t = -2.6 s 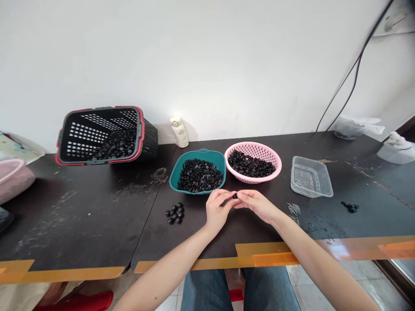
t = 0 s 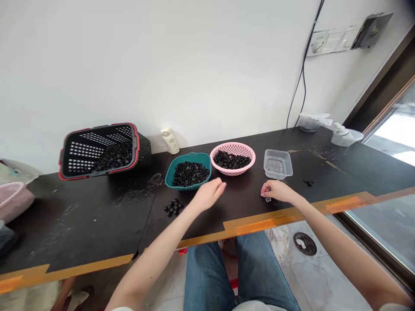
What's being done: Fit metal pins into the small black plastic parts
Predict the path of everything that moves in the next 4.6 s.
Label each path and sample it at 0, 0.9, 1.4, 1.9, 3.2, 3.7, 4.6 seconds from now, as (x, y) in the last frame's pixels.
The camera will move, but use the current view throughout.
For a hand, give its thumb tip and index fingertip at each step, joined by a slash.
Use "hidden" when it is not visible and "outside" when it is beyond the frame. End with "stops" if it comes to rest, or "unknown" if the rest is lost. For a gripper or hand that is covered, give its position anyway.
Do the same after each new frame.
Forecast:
thin metal pin: hidden hidden (263, 189) (223, 180) (223, 187) (220, 184) (217, 182)
small black plastic part: hidden hidden hidden hidden hidden (226, 161) (222, 180)
right hand: (263, 195)/(263, 195) (250, 186)/(249, 187) (263, 188)/(264, 189) (228, 181)/(227, 178) (225, 188)/(224, 187) (227, 164)/(224, 162) (224, 180)/(224, 179)

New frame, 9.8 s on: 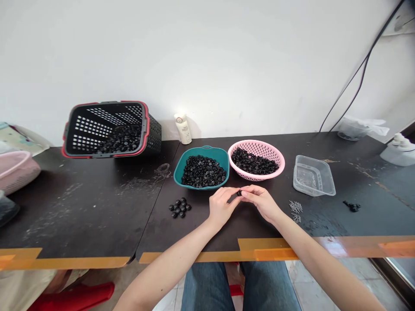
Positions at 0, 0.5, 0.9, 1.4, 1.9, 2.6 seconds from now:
right hand: (243, 194)/(242, 192) (243, 194)/(242, 190) (244, 193)/(243, 190) (244, 193)/(243, 190) (244, 194)/(245, 193) (244, 197)/(255, 197)

